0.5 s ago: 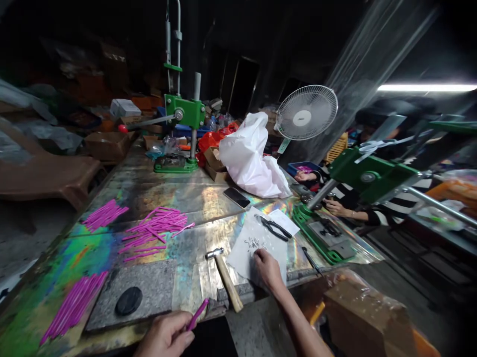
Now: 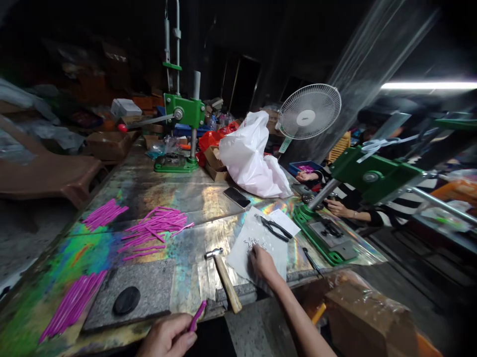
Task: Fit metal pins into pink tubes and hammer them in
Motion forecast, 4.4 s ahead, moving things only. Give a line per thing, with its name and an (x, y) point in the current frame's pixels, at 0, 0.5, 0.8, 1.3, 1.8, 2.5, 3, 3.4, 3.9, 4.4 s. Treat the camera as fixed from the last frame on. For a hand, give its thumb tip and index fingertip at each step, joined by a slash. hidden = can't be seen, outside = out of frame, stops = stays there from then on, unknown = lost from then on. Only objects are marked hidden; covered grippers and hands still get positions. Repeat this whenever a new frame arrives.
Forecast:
pink tube: (198, 316) (196, 319) (194, 305) (189, 302) (169, 301) (172, 303) (169, 305) (129, 301) (91, 303) (99, 301)
small metal pin: hidden (245, 266) (220, 287) (196, 317) (192, 319) (191, 318) (188, 316) hidden hidden hidden
left hand: (193, 333)/(192, 346) (194, 339)/(193, 350) (202, 325)/(201, 329) (197, 318)/(189, 339) (182, 305)/(182, 304) (185, 305)/(184, 311) (179, 307)/(181, 311) (142, 302)/(144, 303) (107, 306)/(111, 308) (110, 306)/(116, 309)
right hand: (249, 250)/(250, 254) (243, 264)/(246, 268) (221, 285)/(223, 295) (197, 314)/(202, 326) (192, 313)/(198, 329) (190, 315)/(194, 333) (188, 312)/(193, 327) (196, 307)/(200, 322) (201, 311)/(208, 325) (217, 293)/(221, 302)

